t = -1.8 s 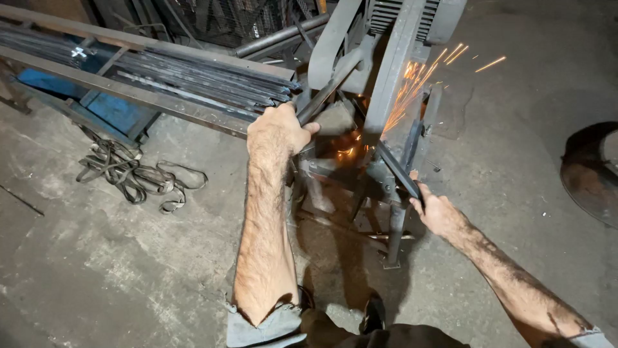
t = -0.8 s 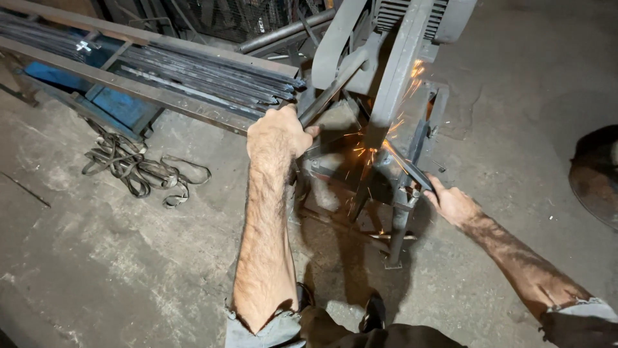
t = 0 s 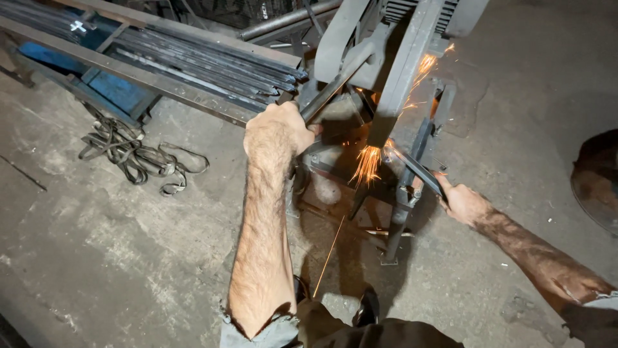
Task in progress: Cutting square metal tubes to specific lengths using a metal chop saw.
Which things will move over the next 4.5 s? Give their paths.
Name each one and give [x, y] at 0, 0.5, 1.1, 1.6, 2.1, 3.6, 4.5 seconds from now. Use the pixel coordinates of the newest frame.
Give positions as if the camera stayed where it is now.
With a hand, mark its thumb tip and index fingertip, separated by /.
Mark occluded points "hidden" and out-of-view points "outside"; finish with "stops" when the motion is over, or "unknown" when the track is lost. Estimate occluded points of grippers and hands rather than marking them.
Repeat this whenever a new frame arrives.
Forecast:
left hand: [321, 132]/[292, 126] [322, 133]/[292, 128] [322, 133]/[294, 128] [321, 134]/[292, 129] [317, 139]/[293, 132] [325, 139]/[295, 134] [333, 140]/[296, 137]

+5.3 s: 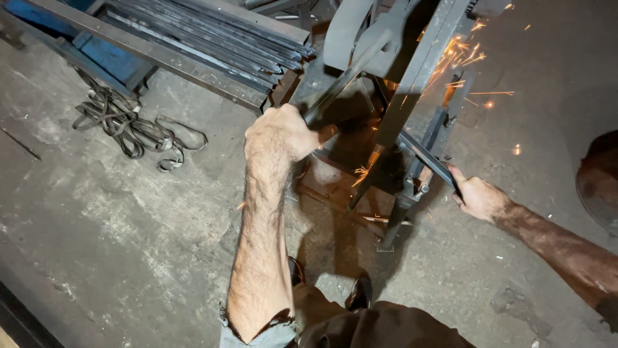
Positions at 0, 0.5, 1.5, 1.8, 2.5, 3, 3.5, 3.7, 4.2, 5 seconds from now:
left hand: [333, 135]/[297, 133] [332, 135]/[297, 135] [329, 134]/[295, 139] [327, 134]/[294, 136] [331, 133]/[295, 134] [327, 135]/[291, 129] [327, 136]/[293, 138] [318, 135]/[291, 130] [306, 140]/[291, 127] [304, 145]/[291, 135]

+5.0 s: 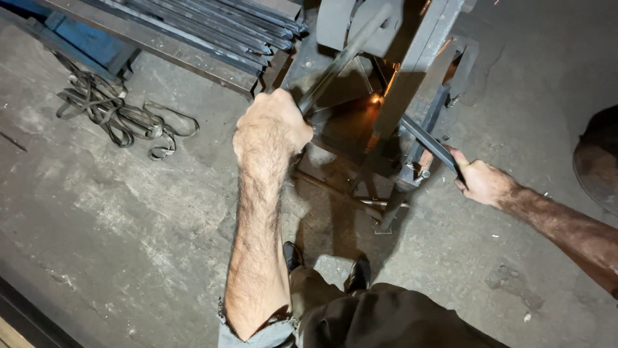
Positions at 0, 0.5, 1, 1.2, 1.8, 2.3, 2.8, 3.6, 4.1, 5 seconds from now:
chop saw head with lever and cutting disc: [415, 41] [418, 40] [419, 44] [419, 43] [415, 43] [413, 47] [411, 51] outside outside outside
short dark metal tube: [433, 146] [434, 147] [434, 148] [433, 148] [428, 149] [425, 151] [428, 149] [408, 111] [394, 101] [397, 115]
left hand: [302, 131]/[287, 121] [300, 130]/[287, 123] [302, 132]/[288, 120] [302, 132]/[292, 118] [304, 132]/[296, 116] [307, 134]/[295, 113] [301, 149]/[297, 118] outside outside [235, 158]/[236, 154]
right hand: [460, 182]/[452, 148] [459, 183]/[453, 148] [460, 183]/[454, 151] [460, 183]/[454, 153] [453, 170]/[456, 187] [459, 191]/[449, 160] [458, 188]/[446, 153] [406, 145]/[419, 141] [389, 136]/[413, 129] [357, 133]/[365, 134]

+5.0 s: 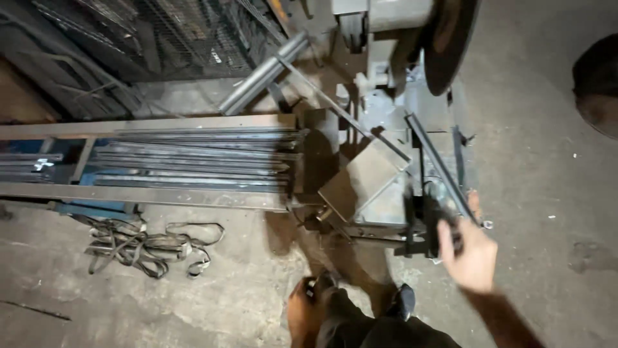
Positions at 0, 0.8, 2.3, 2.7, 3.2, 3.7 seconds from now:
left hand: [316, 285]/[313, 279] [315, 208]/[325, 222] [315, 206]/[328, 219] [325, 213]/[320, 231] [319, 207]/[323, 226] [306, 210]/[303, 202]
right hand: [443, 223]/[448, 219] [340, 248]/[354, 262] [351, 253]/[359, 253] [317, 244]/[327, 221] [319, 224]/[331, 231] [326, 231]/[337, 240]

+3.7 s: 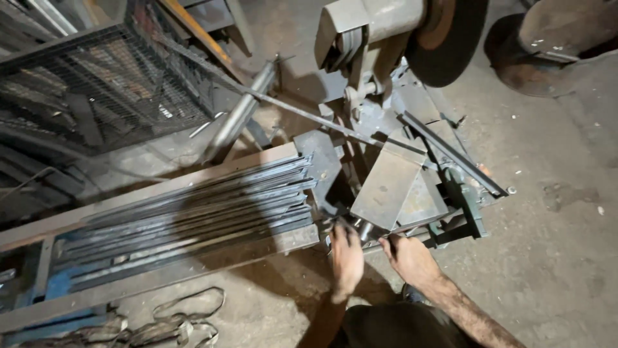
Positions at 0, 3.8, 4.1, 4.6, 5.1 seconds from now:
left hand: [348, 227]/[339, 220] [229, 233]/[233, 229] [233, 215]/[230, 209] [242, 220]/[239, 200] [249, 208]/[244, 196]

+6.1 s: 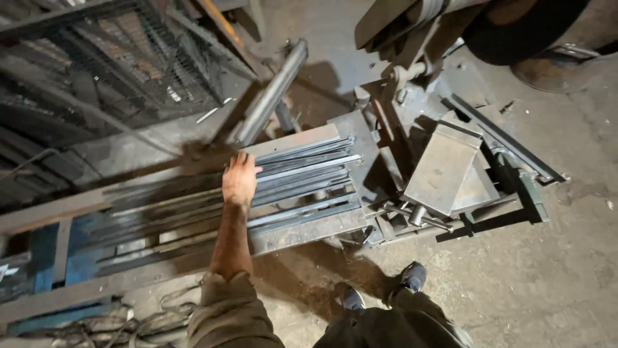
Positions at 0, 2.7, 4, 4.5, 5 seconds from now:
bundle of long thin metal strips: [232, 169] [340, 90] [377, 82] [379, 90] [395, 87]
left hand: [262, 169]/[252, 162] [366, 107]/[380, 102] [440, 105]/[441, 101] [460, 147]/[467, 136] [466, 142]/[476, 136]

